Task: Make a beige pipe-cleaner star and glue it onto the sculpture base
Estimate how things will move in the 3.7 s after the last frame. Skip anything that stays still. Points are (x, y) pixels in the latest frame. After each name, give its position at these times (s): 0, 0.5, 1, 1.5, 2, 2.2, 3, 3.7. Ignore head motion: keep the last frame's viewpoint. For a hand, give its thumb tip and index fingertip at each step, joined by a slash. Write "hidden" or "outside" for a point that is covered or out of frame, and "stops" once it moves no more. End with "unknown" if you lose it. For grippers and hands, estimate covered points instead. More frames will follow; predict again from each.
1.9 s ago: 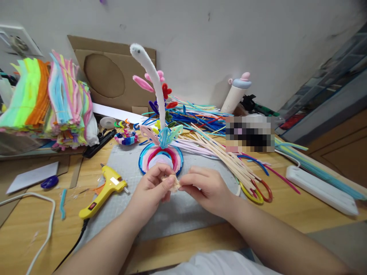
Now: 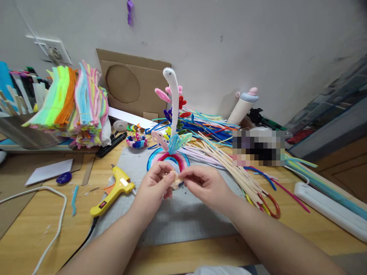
beige pipe-cleaner star: (176, 182) (179, 180) (179, 181) (177, 180) (182, 184) (183, 184) (182, 179) (188, 178)
long beige pipe cleaner: hidden hidden hidden hidden hidden hidden (227, 218) (230, 227)
left hand: (177, 172)/(173, 174) (178, 172)/(176, 173) (179, 180)/(179, 179) (182, 183)/(179, 175) (184, 187)/(183, 178) (184, 187)/(184, 181) (185, 181)/(182, 180) (119, 196)/(112, 187)
right hand: (185, 182)/(178, 181) (189, 181)/(180, 182) (187, 184)/(182, 185) (186, 185)/(187, 187) (195, 186)/(188, 182) (192, 186)/(190, 188) (189, 181)/(189, 173) (193, 178)/(193, 176)

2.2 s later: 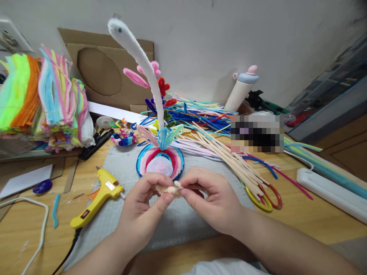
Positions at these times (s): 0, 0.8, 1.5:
beige pipe-cleaner star: (169, 190) (167, 184) (175, 181)
long beige pipe cleaner: hidden (222, 231) (226, 239)
left hand: (171, 193)/(170, 186) (170, 187)/(168, 184) (103, 203)/(97, 194)
right hand: (180, 192)/(177, 194) (176, 186)/(176, 175) (181, 182)/(182, 178)

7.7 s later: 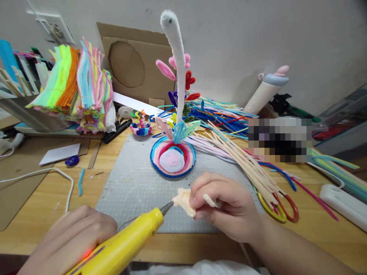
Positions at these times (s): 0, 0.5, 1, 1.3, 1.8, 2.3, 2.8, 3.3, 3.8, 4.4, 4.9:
beige pipe-cleaner star: (184, 202) (185, 198) (192, 178) (191, 176) (199, 167) (190, 179) (195, 181) (191, 176) stops
long beige pipe cleaner: (243, 248) (238, 242) (217, 228) (220, 228) (231, 216) (230, 151) (214, 162) (204, 164) (202, 172) (221, 200) (222, 202)
right hand: (194, 214)/(192, 212) (195, 205)/(196, 202) (202, 171)/(199, 175) (201, 171)/(198, 173) (213, 156)/(203, 159) (229, 154)/(224, 159) (216, 167)/(218, 164) (209, 168)/(212, 167) (207, 176)/(210, 177) (206, 179)/(206, 179) (205, 179)/(207, 179)

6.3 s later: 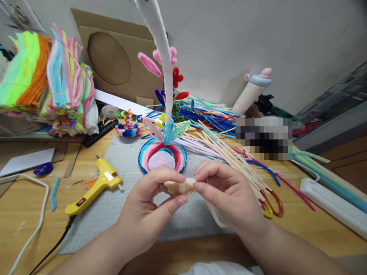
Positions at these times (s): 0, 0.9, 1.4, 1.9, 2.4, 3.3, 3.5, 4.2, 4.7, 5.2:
beige pipe-cleaner star: (181, 187) (175, 178) (175, 178) (175, 179) stops
long beige pipe cleaner: (216, 217) (183, 172) (184, 173) hidden hidden hidden hidden hidden hidden hidden
left hand: (183, 198)/(183, 181) (177, 184)/(174, 172) (178, 183)/(176, 172) (179, 184)/(178, 173) (179, 184)/(181, 174) (178, 185)/(180, 174) (178, 184)/(177, 172) (179, 187)/(181, 175) (179, 186)/(178, 175) (179, 186)/(177, 174)
right hand: (195, 184)/(197, 185) (192, 185)/(188, 175) (194, 182)/(185, 175) (200, 183)/(183, 177) (200, 183)/(184, 179) (198, 183)/(183, 179) (195, 185)/(186, 175) (198, 187)/(180, 182) stops

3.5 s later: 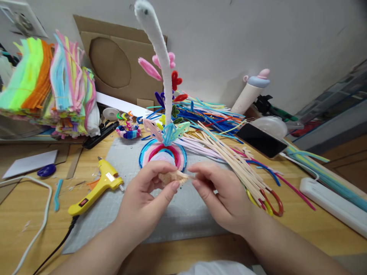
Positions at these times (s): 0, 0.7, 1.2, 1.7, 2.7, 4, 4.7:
beige pipe-cleaner star: (174, 179) (174, 181) (174, 181) (174, 181) (186, 194) (176, 180) (174, 177)
left hand: (178, 184)/(177, 172) (179, 187)/(181, 175) (179, 186)/(178, 175) (178, 185)/(177, 174) (172, 204)/(185, 202) (180, 176)/(173, 169) (180, 177)/(178, 162)
right hand: (195, 184)/(185, 174) (198, 186)/(180, 182) (197, 186)/(180, 181) (196, 186)/(179, 181) (196, 206)/(198, 194) (211, 165)/(212, 164) (183, 181)/(179, 176)

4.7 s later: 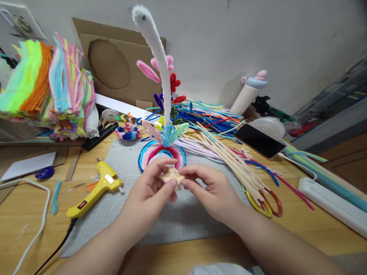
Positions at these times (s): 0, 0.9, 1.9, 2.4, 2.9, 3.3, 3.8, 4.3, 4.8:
beige pipe-cleaner star: (173, 179) (175, 181) (174, 180) (172, 177) (176, 178) (185, 197) (183, 181) stops
long beige pipe cleaner: hidden hidden hidden (207, 160) (213, 165) (292, 201) (289, 181) (244, 62) (129, 39)
left hand: (179, 179)/(177, 163) (187, 193)/(184, 170) (182, 184)/(179, 173) (173, 179)/(171, 173) (178, 181)/(170, 175) (177, 193)/(180, 196) (178, 182)/(177, 184) stops
right hand: (183, 182)/(178, 177) (184, 182)/(184, 178) (186, 178)/(186, 177) (181, 185)/(181, 173) (180, 186)/(179, 175) (187, 202)/(188, 202) (182, 186)/(181, 183) (179, 189)/(177, 181) (181, 187)/(177, 180)

